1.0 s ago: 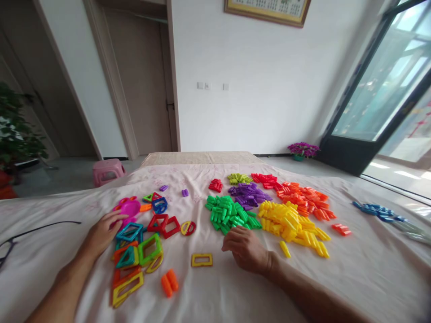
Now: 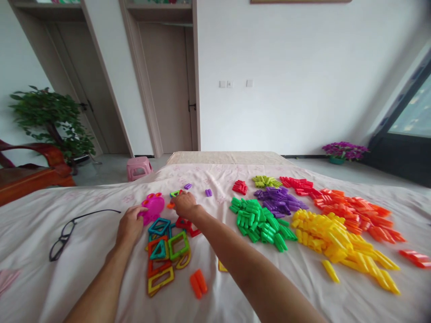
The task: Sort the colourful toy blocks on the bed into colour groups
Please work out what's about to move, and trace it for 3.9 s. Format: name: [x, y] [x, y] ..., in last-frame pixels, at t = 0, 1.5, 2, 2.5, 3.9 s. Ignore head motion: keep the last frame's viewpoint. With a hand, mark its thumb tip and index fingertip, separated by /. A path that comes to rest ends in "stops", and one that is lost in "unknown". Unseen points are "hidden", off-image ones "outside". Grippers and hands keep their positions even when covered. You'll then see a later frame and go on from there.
small orange block: [171, 205] [297, 205] [321, 207] [367, 207] hidden
right hand: [175, 208]/[173, 206] [304, 205]/[297, 202] [331, 207]/[324, 204] [355, 204]/[351, 197] [239, 222]/[231, 221]

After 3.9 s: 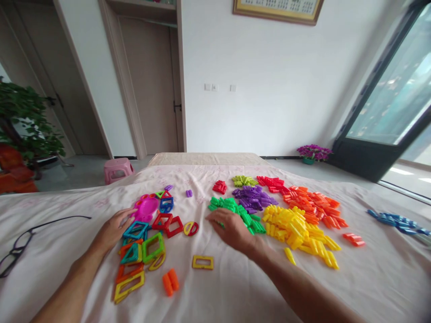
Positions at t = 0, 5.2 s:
right hand: [212, 219]/[206, 218] [357, 239]/[349, 232]

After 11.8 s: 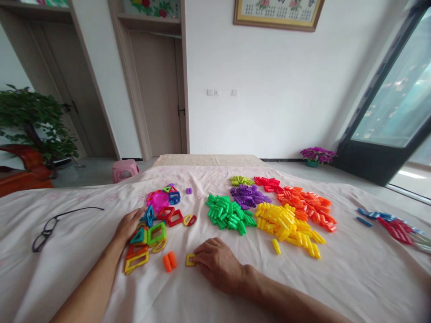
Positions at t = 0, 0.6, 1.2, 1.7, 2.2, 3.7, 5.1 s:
red square magnetic tiles: [170, 215] [163, 212] [172, 214] [191, 186] [216, 185] stops
lime green square tile: [157, 233] [157, 233] [157, 233] [157, 233] [157, 233] [174, 209] [178, 206]
yellow square tiles: hidden hidden hidden hidden hidden [173, 216] [173, 207]
right hand: [196, 267]/[188, 265] [162, 220]/[165, 205] [177, 224]/[169, 209] [193, 196]/[191, 186] [218, 192]/[216, 184] [179, 206]/[180, 215] [177, 217]/[182, 210]

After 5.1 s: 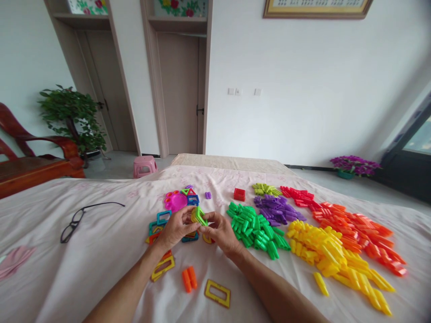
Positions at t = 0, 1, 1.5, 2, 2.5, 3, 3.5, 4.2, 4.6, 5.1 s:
lime green square tile: [201, 216] [244, 179] [244, 186] stops
yellow square tiles: [195, 216] [192, 211] [194, 207] [190, 208] [205, 223] [276, 262] [287, 300] [280, 295] [297, 297] [297, 297]
stack of teal and yellow triangle tiles: [189, 232] [189, 232] [189, 232] [189, 232] [189, 232] [189, 232] [189, 232] [190, 220] [199, 214] [207, 220]
left hand: [199, 225]/[198, 208] [187, 216]/[186, 204] [187, 216]/[186, 202] [187, 214]/[186, 201] [196, 226]/[199, 208] [204, 239]/[207, 228] [193, 223]/[195, 216] [192, 224]/[193, 215] [194, 220]/[195, 210] [202, 226]/[202, 219]
right hand: [200, 229]/[204, 221] [242, 185]/[245, 180] [247, 189]/[248, 182] [193, 223]/[192, 204] [207, 228]/[202, 220] [267, 261]/[256, 238] [290, 305]/[267, 269] [271, 262]/[264, 260] [242, 242]/[237, 237] [206, 230]/[210, 216]

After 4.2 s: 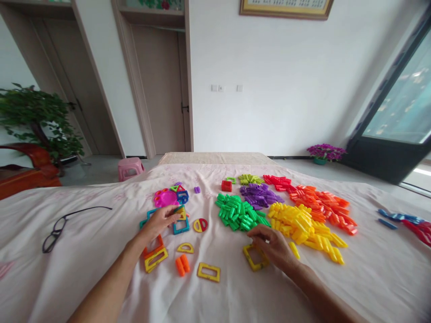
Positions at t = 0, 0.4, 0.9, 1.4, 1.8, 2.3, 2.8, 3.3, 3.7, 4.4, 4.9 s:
yellow square tiles: [255, 257] [259, 247] stops
stack of teal and yellow triangle tiles: [181, 214] [188, 207] [196, 210] [196, 217] [196, 214] [197, 214] [195, 214] [198, 217] [198, 220] [199, 210] [197, 211]
left hand: [182, 216]/[183, 209] [183, 211]/[185, 203] [191, 215]/[191, 210] [191, 215]/[193, 210] [187, 215]/[191, 207] [192, 213]/[194, 207] [198, 214]/[195, 210] [196, 213]/[198, 208] [196, 213]/[201, 210] unknown
right hand: [254, 239]/[249, 238] [228, 224]/[223, 221] [195, 219]/[198, 207] [195, 225]/[194, 213] [199, 217]/[198, 204] [199, 221]/[199, 210] [194, 222]/[197, 214] [204, 208]/[197, 208] [204, 209]/[195, 210] [203, 210]/[196, 211] [199, 216]/[197, 210]

